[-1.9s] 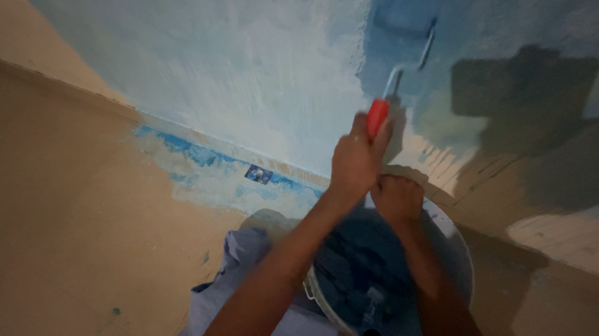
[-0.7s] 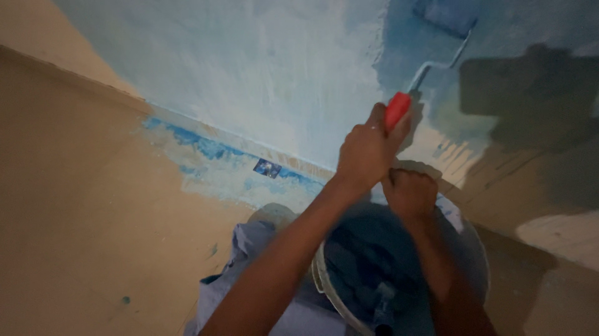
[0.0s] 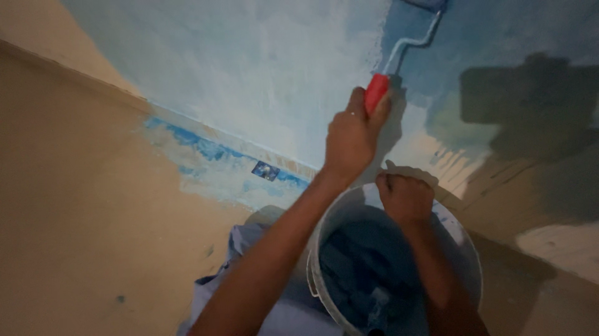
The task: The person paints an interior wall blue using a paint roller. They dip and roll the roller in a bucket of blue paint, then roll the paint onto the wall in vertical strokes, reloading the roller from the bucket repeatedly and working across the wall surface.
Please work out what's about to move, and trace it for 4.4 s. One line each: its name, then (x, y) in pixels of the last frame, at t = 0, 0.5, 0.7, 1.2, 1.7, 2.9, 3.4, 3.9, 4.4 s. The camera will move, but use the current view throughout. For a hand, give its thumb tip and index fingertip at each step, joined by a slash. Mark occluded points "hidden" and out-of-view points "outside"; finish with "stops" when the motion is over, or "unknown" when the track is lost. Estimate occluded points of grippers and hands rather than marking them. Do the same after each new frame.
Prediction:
small paint roller with red handle: (388, 63) (382, 53) (397, 8) (388, 41) (388, 76) (418, 133) (461, 133) (525, 114) (586, 101)
left hand: (390, 94)/(374, 101) (385, 84)/(370, 92) (394, 47)/(393, 37) (385, 81)/(370, 85) (387, 109)/(370, 118) (424, 164)/(397, 169) (464, 168)/(434, 157) (513, 176)/(475, 152) (569, 169)/(519, 141)
right hand: (384, 172)/(391, 189) (380, 173)/(387, 193) (381, 173)/(389, 191) (384, 172)/(393, 194) (390, 174)/(399, 198) (406, 180)/(419, 196) (425, 178)/(431, 192) (435, 175)/(444, 175) (467, 170)/(483, 167)

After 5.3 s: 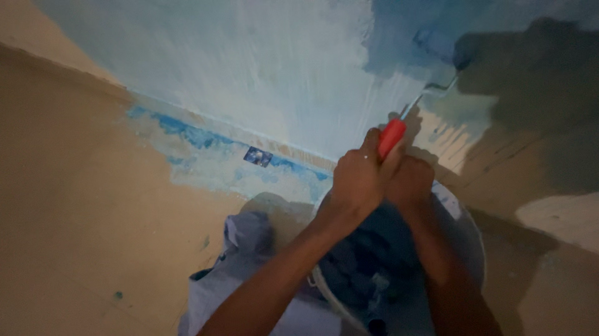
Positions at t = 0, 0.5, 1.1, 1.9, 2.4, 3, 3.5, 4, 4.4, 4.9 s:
right hand: (383, 142)/(396, 153) outside outside unknown

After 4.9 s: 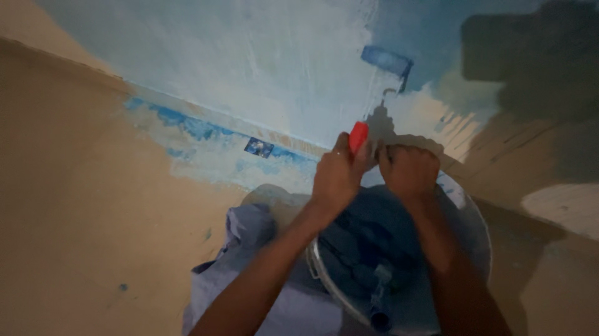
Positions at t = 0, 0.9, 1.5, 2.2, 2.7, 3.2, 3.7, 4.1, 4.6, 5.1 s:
small paint roller with red handle: (369, 111) (330, 117) (326, 115) (324, 135) (327, 138) (333, 139) (334, 132) (344, 115) (333, 162) (338, 219)
left hand: (367, 145)/(351, 148) (325, 144)/(314, 147) (324, 140)/(314, 146) (324, 153)/(316, 158) (328, 155)/(317, 158) (335, 155)/(326, 156) (336, 147)/(327, 152) (343, 140)/(334, 147) (328, 181)/(319, 170) (335, 222)/(322, 219)
right hand: (380, 145)/(392, 155) (341, 145)/(352, 157) (339, 142)/(349, 156) (339, 143)/(350, 155) (338, 145)/(346, 154) (344, 150)/(346, 150) (345, 149)/(353, 155) (352, 144)/(362, 155) (357, 149)/(368, 164) (377, 136)/(383, 141)

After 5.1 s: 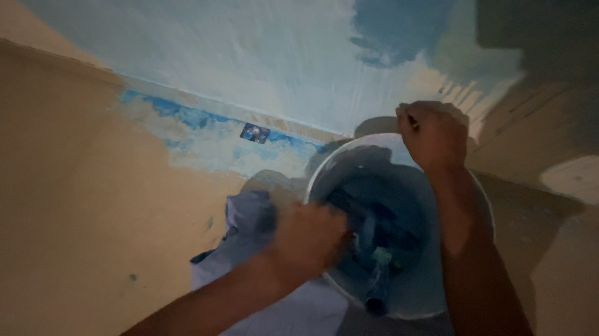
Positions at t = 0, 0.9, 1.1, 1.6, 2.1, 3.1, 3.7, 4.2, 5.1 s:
small paint roller with red handle: (351, 238) hidden hidden hidden hidden (296, 53) (290, 35) (285, 12) (287, 68)
left hand: (347, 243)/(327, 238) (374, 229)/(370, 223) (374, 216)/(367, 216) (370, 216)/(364, 211) (348, 224)/(345, 219) (293, 88)/(283, 81) (287, 73)/(288, 64) (286, 53)/(281, 47) (288, 91)/(281, 88)
right hand: (402, 112)/(410, 119) (402, 107)/(407, 109) (391, 108)/(397, 110) (378, 108)/(384, 110) (371, 112)/(377, 112) (363, 113)/(369, 111) (358, 111)/(364, 110) (346, 113)/(356, 112) (333, 115)/(338, 114)

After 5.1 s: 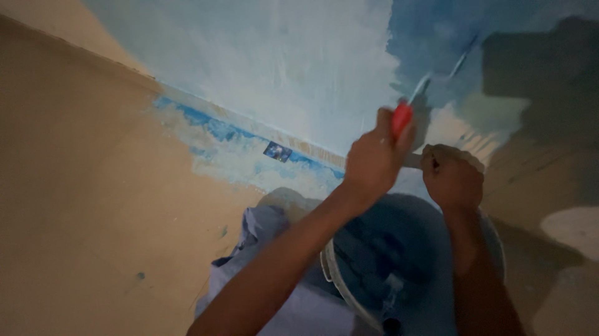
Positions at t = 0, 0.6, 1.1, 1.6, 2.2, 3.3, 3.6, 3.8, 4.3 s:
small paint roller with red handle: (414, 94) (449, 81) (491, 35) (466, 30) (418, 71) (404, 114) (398, 122) (424, 87) (415, 77)
left hand: (413, 122)/(394, 116) (449, 112)/(427, 109) (488, 73)/(459, 69) (466, 64)/(442, 63) (421, 98)/(399, 106) (403, 138)/(393, 146) (400, 144)/(384, 147) (423, 118)/(407, 127) (419, 101)/(404, 112)

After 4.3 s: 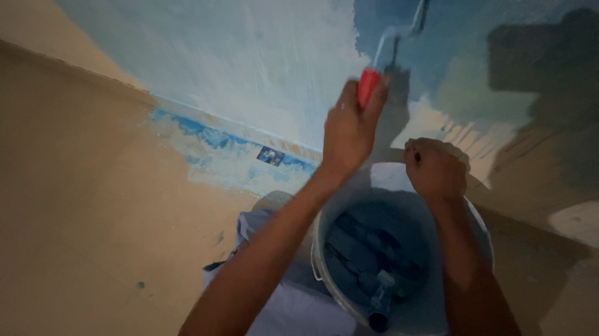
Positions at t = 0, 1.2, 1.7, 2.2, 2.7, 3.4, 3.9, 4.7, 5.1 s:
small paint roller with red handle: (377, 59) (355, 62) (350, 64) (348, 30) outside (399, 29) (397, 3) outside outside
left hand: (383, 84)/(372, 100) (360, 84)/(358, 110) (356, 84)/(354, 111) (352, 60)/(356, 85) (381, 22)/(374, 47) (397, 71)/(383, 77) (399, 41)/(384, 51) (382, 7)/(374, 43) outside/(365, 22)

